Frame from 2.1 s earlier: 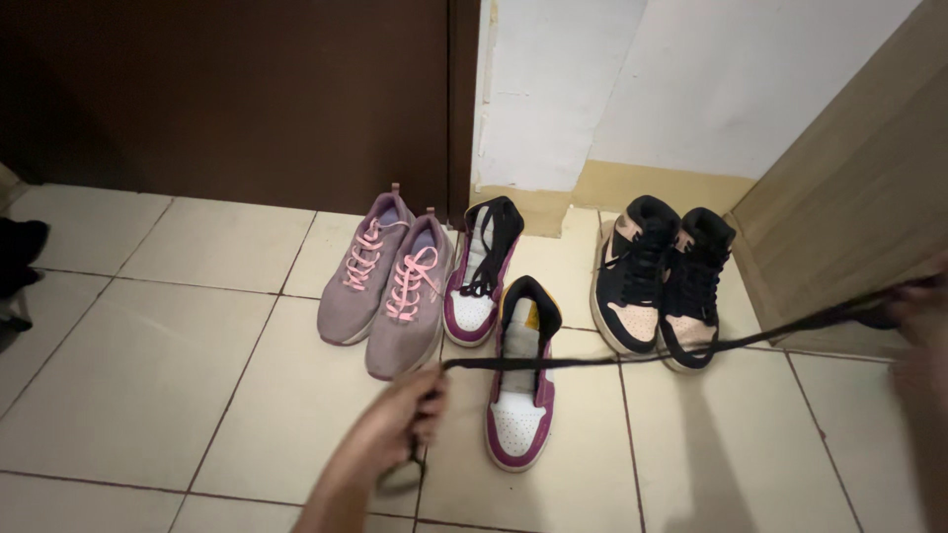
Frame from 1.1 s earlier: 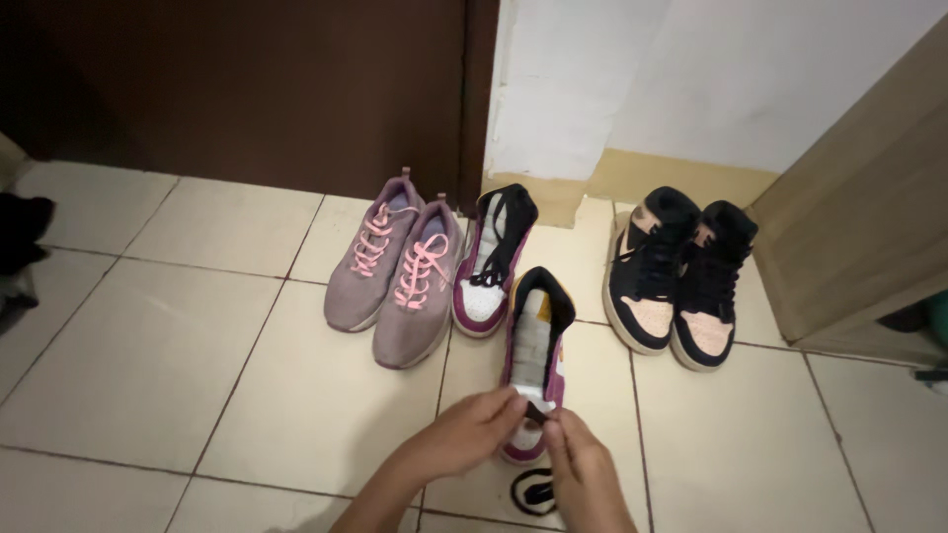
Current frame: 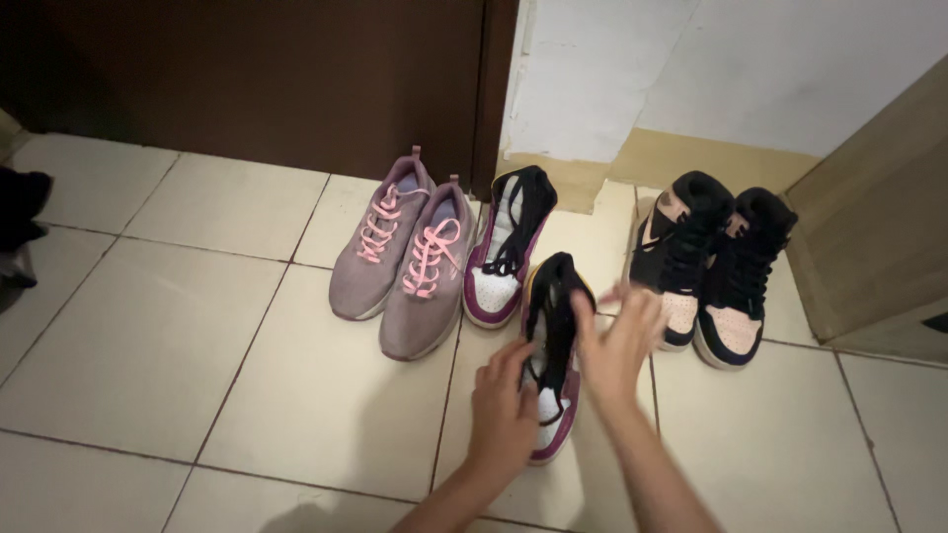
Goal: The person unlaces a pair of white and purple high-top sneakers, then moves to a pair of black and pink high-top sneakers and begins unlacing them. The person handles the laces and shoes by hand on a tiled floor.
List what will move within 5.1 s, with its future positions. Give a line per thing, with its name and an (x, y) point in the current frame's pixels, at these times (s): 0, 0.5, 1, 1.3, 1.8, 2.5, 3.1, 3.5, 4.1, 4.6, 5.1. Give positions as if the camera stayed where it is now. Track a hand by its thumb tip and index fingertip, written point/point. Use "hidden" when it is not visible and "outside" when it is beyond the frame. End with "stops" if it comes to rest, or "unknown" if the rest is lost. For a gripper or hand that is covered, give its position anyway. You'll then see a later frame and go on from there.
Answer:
white and purple high-top sneaker: (551, 360) (568, 309) (571, 244) (573, 236) (559, 233) (545, 227) (545, 227) (545, 227) (545, 227) (545, 227) (579, 263)
black and pink high-top sneaker: (674, 259) (674, 259) (674, 259) (674, 259) (674, 259) (674, 259) (673, 252) (623, 375) (521, 368) (516, 404) (555, 421)
black and pink high-top sneaker: (742, 278) (742, 278) (742, 278) (742, 278) (742, 278) (742, 278) (739, 261) (699, 386) (582, 362) (590, 365) (590, 365)
black shoelace: (554, 343) (568, 299) (575, 240) (575, 241) (559, 237) (546, 225) (546, 225) (546, 225) (546, 225) (546, 225) (660, 278)
black shoelace: (681, 256) (681, 256) (681, 256) (681, 256) (681, 256) (681, 256) (685, 246) (630, 373) (521, 372) (513, 400) (506, 392)
left hand: (528, 392)/(530, 348) (505, 370)/(502, 338) (507, 362)/(497, 329) (463, 349)/(440, 304) (456, 358)/(419, 305) (488, 377)/(460, 307) (492, 380)/(467, 311) (539, 434)/(528, 366) (525, 469)/(484, 362) (567, 424)/(534, 386) (580, 447)/(552, 393)
right hand: (575, 297)/(611, 291) (527, 401)/(571, 360) (544, 329)/(584, 289) (534, 317)/(594, 264) (518, 320)/(581, 267) (681, 292)/(712, 263) (691, 261)/(705, 259) (642, 396)/(658, 388) (552, 391)/(552, 374) (557, 259)/(560, 264) (546, 220)/(570, 213)

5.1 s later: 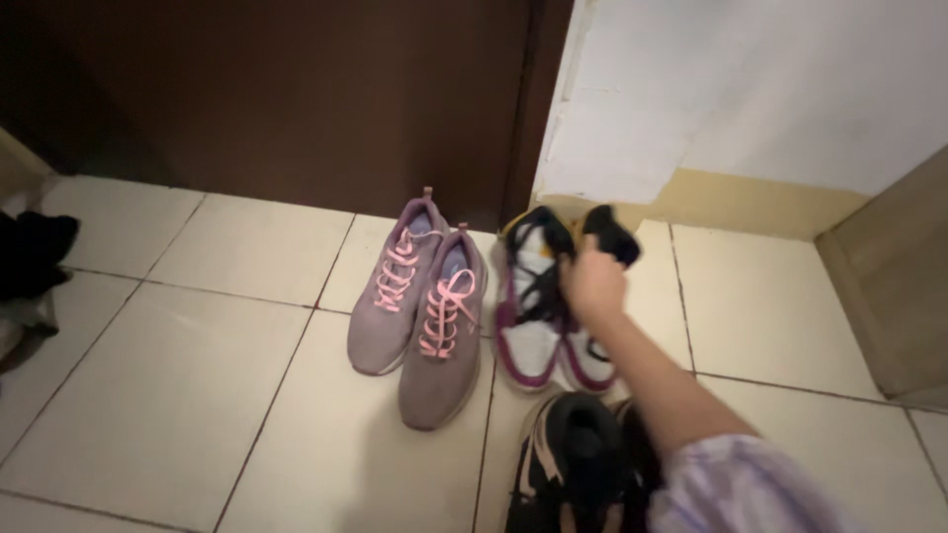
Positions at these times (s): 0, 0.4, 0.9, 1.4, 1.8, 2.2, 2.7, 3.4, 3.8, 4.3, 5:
white and purple high-top sneaker: (598, 303) (736, 339) (746, 345) stops
white and purple high-top sneaker: (532, 299) (666, 326) (675, 334) stops
black and pink high-top sneaker: (570, 474) (528, 453) (511, 421) (501, 463) (510, 464) (510, 445) (517, 459) (518, 452) (511, 472) (514, 468) (516, 463)
black and pink high-top sneaker: (640, 466) (640, 466) (580, 428) (564, 420) (584, 415) stops
black shoelace: (685, 326) (739, 346) (750, 340) stops
black shoelace: (521, 448) (515, 440) (508, 430) (502, 458) (516, 432) (519, 435) (510, 473) (518, 438) (521, 443) (527, 472) (535, 446)
left hand: (596, 499)/(567, 439) (597, 501)/(585, 443) (549, 506)/(568, 430) (512, 459)/(499, 380) (517, 439)/(511, 396) (531, 456)/(530, 411) (498, 410)/(531, 421) (486, 398)/(507, 410) (498, 417)/(477, 373) (516, 435)/(511, 407) (510, 436)/(512, 416)
right hand: (564, 254)/(589, 247) (701, 285)/(734, 275) (578, 463)/(616, 424) (573, 423)/(594, 383) (546, 421)/(533, 401) (547, 438)/(529, 411) (480, 522)/(487, 506) (542, 406)/(536, 389) (564, 417)/(558, 407) outside/(538, 515) (577, 396)/(571, 408)

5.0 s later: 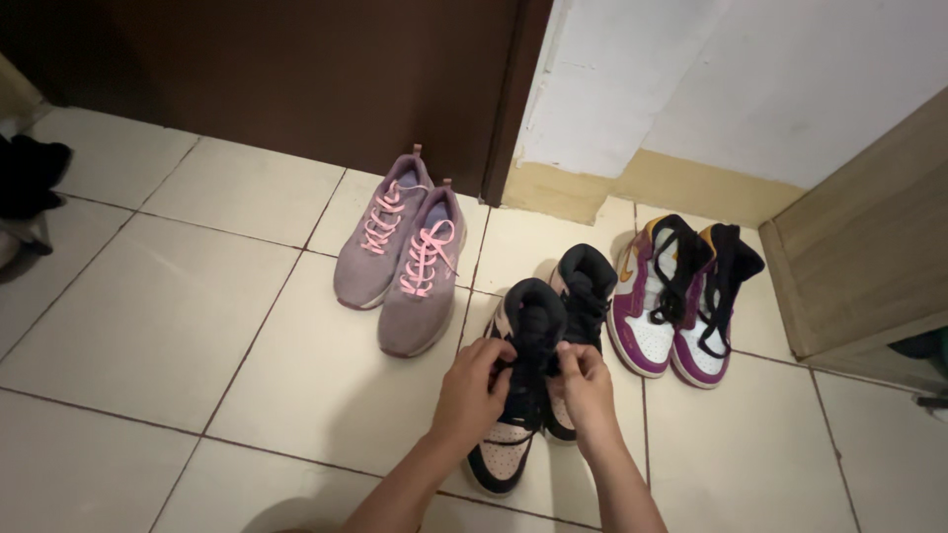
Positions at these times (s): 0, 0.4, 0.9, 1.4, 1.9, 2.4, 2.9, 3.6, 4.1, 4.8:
black shoelace: (527, 385) (526, 383) (530, 392) (528, 384) (526, 385) (520, 382) (517, 375) (516, 387) (513, 386) (507, 371)
left hand: (507, 373)/(509, 355) (507, 374)/(518, 356) (510, 374)/(513, 356) (509, 372)/(511, 349) (508, 375)/(512, 352) (507, 376)/(510, 351) (505, 376)/(506, 345) (499, 378)/(504, 356) (493, 354)/(497, 368) (496, 345)/(498, 367)
right hand: (564, 347)/(558, 359) (567, 345)/(566, 346) (569, 386)/(575, 390) (580, 374)/(581, 378) (562, 346)/(570, 342) (545, 356)/(553, 342) (520, 344)/(524, 340) (514, 403)/(516, 389) (515, 388)/(525, 364) (494, 389)/(487, 393)

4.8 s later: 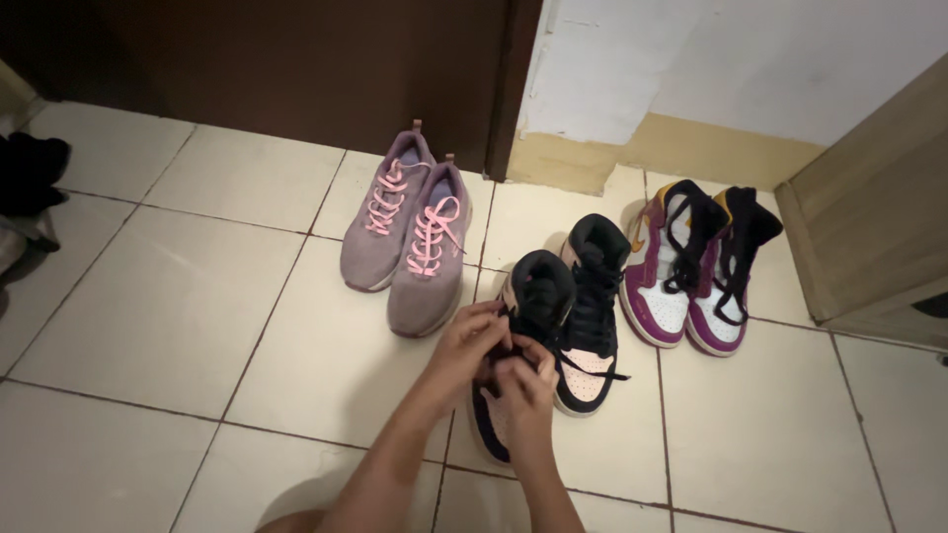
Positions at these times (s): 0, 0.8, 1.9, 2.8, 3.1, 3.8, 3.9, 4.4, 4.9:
black shoelace: (512, 349) (519, 341) (528, 361) (541, 351) (542, 355) (550, 362) (552, 358) (554, 362) (541, 355)
left hand: (501, 323)/(504, 346) (503, 323)/(506, 325) (519, 350)/(513, 349) (524, 394)/(539, 354) (526, 392)/(524, 326) (525, 393)/(518, 331) (526, 393)/(520, 332) (524, 394)/(516, 323) (525, 398)/(505, 321)
right hand: (500, 368)/(494, 372) (517, 332)/(541, 315) (565, 325)/(567, 329) (562, 320)/(572, 326) (568, 343)/(574, 348) (586, 368)/(591, 371) (586, 363)/(596, 361) (592, 357)/(604, 363) (568, 330)/(575, 318)

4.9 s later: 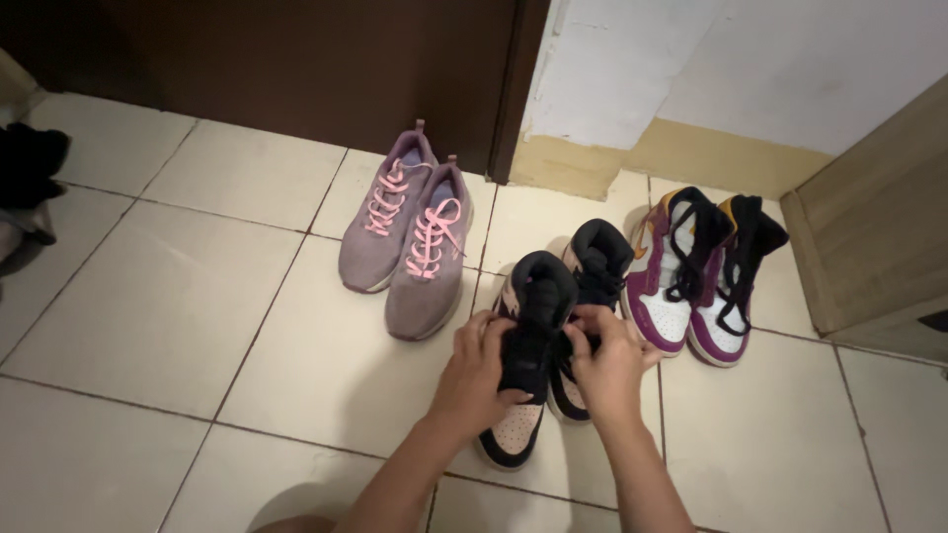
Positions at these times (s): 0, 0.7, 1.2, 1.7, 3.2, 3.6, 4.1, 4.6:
black and pink high-top sneaker: (524, 360) (528, 354) (527, 347) (525, 345) (522, 346) (520, 343) (522, 341) (522, 353)
black shoelace: (544, 355) (533, 347) (526, 341) (521, 337) (507, 349) (504, 356) (486, 357) (521, 355)
left hand: (526, 399)/(508, 320) (519, 392)/(495, 317) (504, 386)/(501, 317) (512, 391)/(507, 334) (479, 315)/(497, 323) (495, 327)/(497, 330) (480, 350)/(475, 346) (508, 321)/(500, 310)
right hand: (572, 330)/(580, 318) (522, 326)/(532, 316) (526, 326)/(529, 322) (500, 351)/(504, 333) (502, 338)/(498, 338) (507, 361)/(494, 355) (490, 325)/(489, 327) (532, 357)/(546, 339)

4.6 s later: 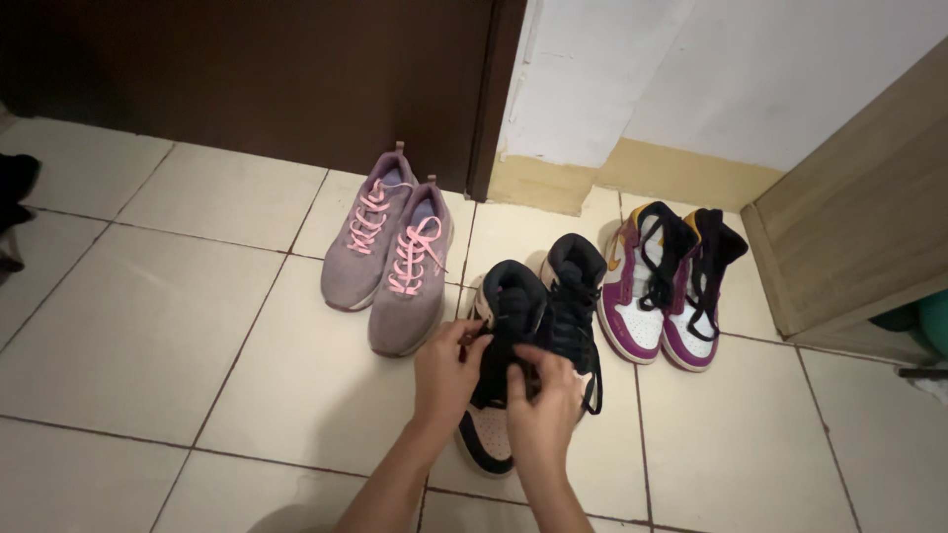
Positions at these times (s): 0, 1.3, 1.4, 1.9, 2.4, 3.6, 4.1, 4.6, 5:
left hand: (486, 336)/(478, 325) (481, 331)/(473, 330) (504, 341)/(492, 354) (488, 352)/(497, 339) (490, 352)/(486, 322) (491, 355)/(490, 318) (495, 354)/(490, 315) (490, 356)/(488, 314) (489, 361)/(491, 319)
right hand: (510, 370)/(522, 351) (523, 370)/(531, 372) (502, 402)/(502, 397) (528, 338)/(526, 324) (538, 339)/(524, 324) (521, 348)/(533, 345) (555, 328)/(557, 331) (606, 384)/(617, 393) (543, 337)/(547, 339)

